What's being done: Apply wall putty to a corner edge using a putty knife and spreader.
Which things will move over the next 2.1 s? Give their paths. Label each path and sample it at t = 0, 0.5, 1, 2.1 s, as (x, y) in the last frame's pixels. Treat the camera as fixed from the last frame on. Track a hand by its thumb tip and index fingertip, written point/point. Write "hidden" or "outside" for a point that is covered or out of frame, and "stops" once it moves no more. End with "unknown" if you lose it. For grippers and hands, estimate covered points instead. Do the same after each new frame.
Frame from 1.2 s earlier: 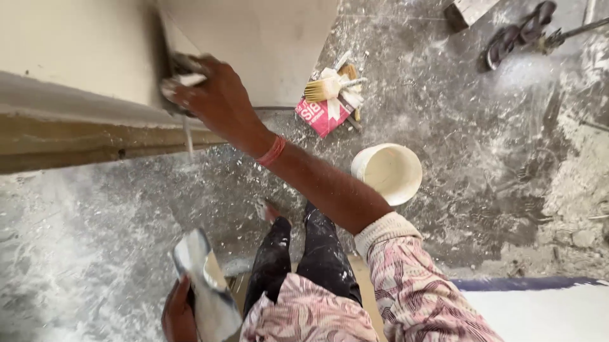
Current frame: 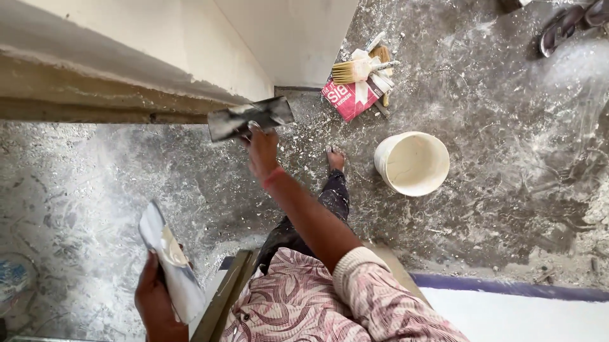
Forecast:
dark rectangular steel putty knife: (250, 119) (240, 98) (209, 86) (281, 195)
silver metal spreader with putty: (171, 262) (170, 260) (167, 261) (203, 186)
left hand: (148, 256)/(166, 242) (148, 256)/(165, 242) (144, 258)/(161, 242) (209, 216)/(193, 202)
right hand: (250, 124)/(245, 123) (240, 107)/(237, 111) (215, 128)/(213, 139) (295, 217)/(288, 186)

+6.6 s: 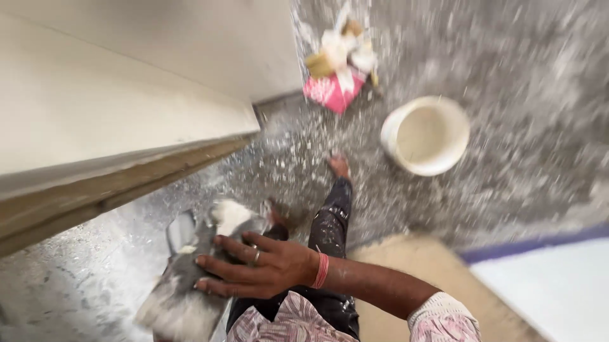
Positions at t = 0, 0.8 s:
dark rectangular steel putty knife: (197, 273) (211, 263)
silver metal spreader with putty: (183, 237) (190, 270)
left hand: (166, 312)/(186, 302) (198, 319)/(197, 293)
right hand: (232, 274)/(209, 269) (233, 275)/(224, 264)

